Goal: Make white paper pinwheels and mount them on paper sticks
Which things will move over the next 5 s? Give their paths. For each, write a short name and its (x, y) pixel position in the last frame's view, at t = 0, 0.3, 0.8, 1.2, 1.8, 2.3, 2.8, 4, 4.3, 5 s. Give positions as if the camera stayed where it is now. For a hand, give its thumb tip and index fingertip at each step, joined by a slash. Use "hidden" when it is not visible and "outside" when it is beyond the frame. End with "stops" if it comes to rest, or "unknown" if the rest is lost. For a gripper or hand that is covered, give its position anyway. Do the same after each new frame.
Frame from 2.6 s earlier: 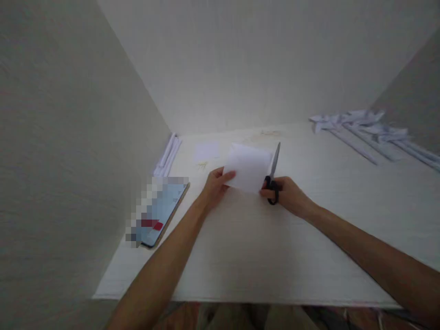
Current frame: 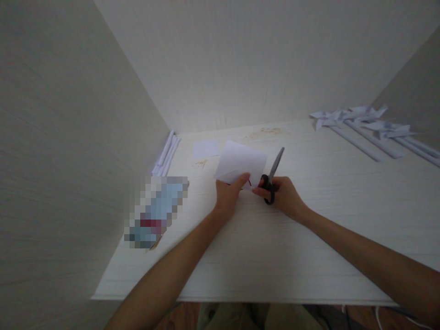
white paper pinwheel sheet: (241, 165) (243, 165) (216, 161) (212, 160) (212, 160) (212, 161) (212, 161) (244, 162) stops
black-handled scissors: (272, 176) (273, 177) (259, 180) (254, 194) (253, 193) (253, 192) (253, 191) (277, 168) (276, 170) (274, 173)
left hand: (248, 173)/(244, 170) (254, 178)/(250, 174) (231, 165)/(229, 167) (224, 163)/(222, 165) (227, 163)/(224, 165) (226, 163)/(225, 166) (227, 163)/(225, 165) (255, 178)/(250, 177) (256, 178)/(250, 177) (257, 179)/(252, 182)
right hand: (252, 190)/(260, 192) (253, 189)/(262, 194) (253, 191)/(260, 199) (253, 205)/(270, 215) (251, 206)/(267, 214) (251, 203)/(266, 212) (252, 203)/(266, 212) (261, 182)/(262, 181) (260, 184)/(261, 185) (256, 190)/(257, 186)

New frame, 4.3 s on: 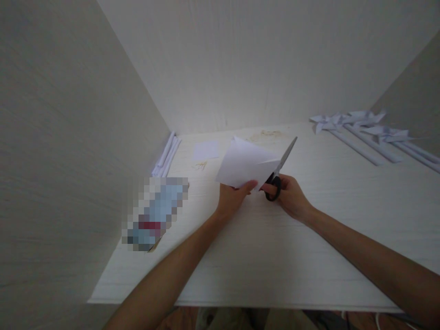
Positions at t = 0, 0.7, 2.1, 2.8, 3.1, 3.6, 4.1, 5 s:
white paper pinwheel sheet: (247, 164) (249, 165) (232, 164) (237, 163) (250, 167) (253, 179) (245, 178) (250, 185)
black-handled scissors: (277, 172) (275, 176) (287, 166) (285, 169) (291, 170) stops
left hand: (257, 181)/(251, 179) (258, 182)/(253, 184) (245, 176)/(239, 177) (249, 179)/(243, 179) (261, 185)/(255, 185) (243, 175)/(249, 177) (245, 178)/(243, 177) (249, 187)/(251, 187)
right hand: (261, 187)/(262, 188) (257, 192)/(258, 188) (294, 170)/(293, 170) (294, 163)/(287, 163) (260, 186)/(258, 189) (266, 180)/(265, 186) (260, 189)/(264, 175) (257, 188)/(258, 193)

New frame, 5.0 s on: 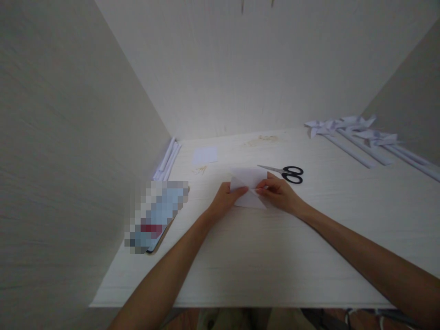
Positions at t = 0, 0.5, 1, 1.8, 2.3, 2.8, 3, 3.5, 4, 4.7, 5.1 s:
white paper pinwheel sheet: (249, 187) (251, 190) (251, 188) (255, 184) (254, 194) (254, 194) (247, 187) (244, 184) (250, 184) stops
left hand: (248, 189)/(250, 189) (249, 190)/(251, 193) (251, 189)/(249, 188) (256, 185)/(253, 182) (253, 196)/(251, 189) (253, 195)/(250, 192) (247, 186)/(242, 182) (243, 182)/(239, 179) (252, 185)/(247, 180) (255, 185)/(250, 181) (255, 186)/(251, 180)
right hand: (256, 190)/(257, 195) (256, 189)/(257, 194) (256, 188)/(259, 190) (260, 184)/(270, 171) (259, 193)/(263, 175) (257, 195)/(262, 178) (268, 176)/(266, 166) (258, 197)/(254, 194) (256, 187)/(257, 188) stops

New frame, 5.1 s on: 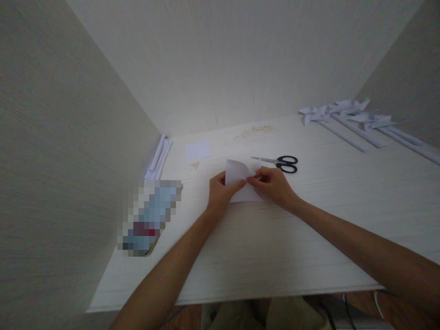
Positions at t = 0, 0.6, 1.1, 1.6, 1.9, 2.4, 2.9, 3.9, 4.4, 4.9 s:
white paper pinwheel sheet: (244, 181) (247, 180) (248, 188) (252, 196) (253, 197) (252, 198) (240, 181) (241, 177) (245, 178) (246, 179)
left hand: (246, 181)/(242, 174) (247, 180)/(243, 174) (246, 188)/(237, 167) (242, 194)/(243, 171) (249, 199)/(245, 175) (250, 198)/(246, 175) (236, 181)/(226, 167) (241, 179)/(229, 166) (245, 181)/(233, 167) (248, 182)/(233, 165)
right hand: (248, 180)/(252, 184) (251, 181)/(263, 157) (250, 186)/(254, 162) (253, 193)/(248, 168) (253, 195)/(247, 169) (253, 195)/(247, 168) (263, 164)/(258, 153) (246, 180)/(248, 182) (248, 178)/(250, 181) (250, 179)/(252, 181)

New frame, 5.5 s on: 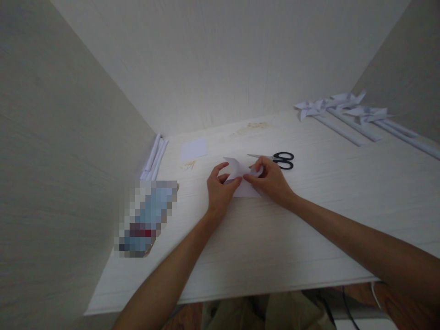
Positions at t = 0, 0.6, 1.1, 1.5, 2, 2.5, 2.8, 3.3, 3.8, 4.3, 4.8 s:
white paper pinwheel sheet: (243, 177) (246, 189) (250, 197) (249, 196) (233, 175) (237, 175) (239, 175) (242, 174) (242, 174) (240, 172) (249, 189)
left hand: (242, 178)/(229, 164) (239, 179)/(228, 162) (246, 198)/(243, 173) (246, 198)/(242, 173) (228, 174)/(221, 164) (236, 178)/(224, 164) (240, 178)/(228, 164) (242, 178)/(230, 165) (243, 177)/(227, 163) (238, 174)/(224, 160) (242, 191)/(240, 169)
right hand: (246, 176)/(257, 173) (248, 188)/(253, 171) (250, 197)/(245, 175) (248, 196)/(243, 173) (252, 179)/(243, 159) (244, 181)/(247, 182) (243, 178)/(249, 181) (244, 176)/(250, 179) (245, 177)/(250, 179) (246, 177)/(259, 160) (244, 166)/(249, 168)

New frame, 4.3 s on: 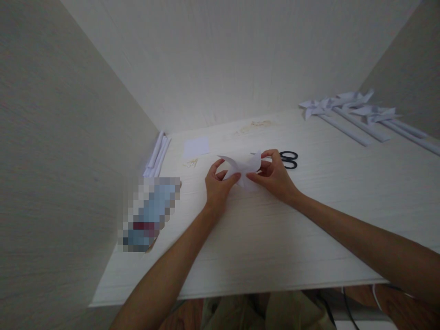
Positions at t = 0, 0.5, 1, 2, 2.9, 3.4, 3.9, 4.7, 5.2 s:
white paper pinwheel sheet: (243, 171) (251, 188) (243, 204) (237, 157) (236, 159) (241, 160) stops
wooden toothpick: hidden hidden hidden (256, 157) (252, 167) (250, 165) (252, 164) (247, 168) (247, 168)
left hand: (241, 173)/(226, 159) (245, 190)/(243, 168) (235, 202)/(243, 178) (236, 161)/(226, 153) (235, 162)/(223, 156) (240, 164)/(229, 157) stops
right hand: (249, 176)/(262, 159) (247, 165)/(251, 167) (193, 166)/(192, 166) (262, 156)/(268, 154) (260, 166)/(264, 165) (250, 167)/(253, 169) (254, 163)/(260, 168) (249, 170)/(256, 179) (248, 170)/(256, 178)

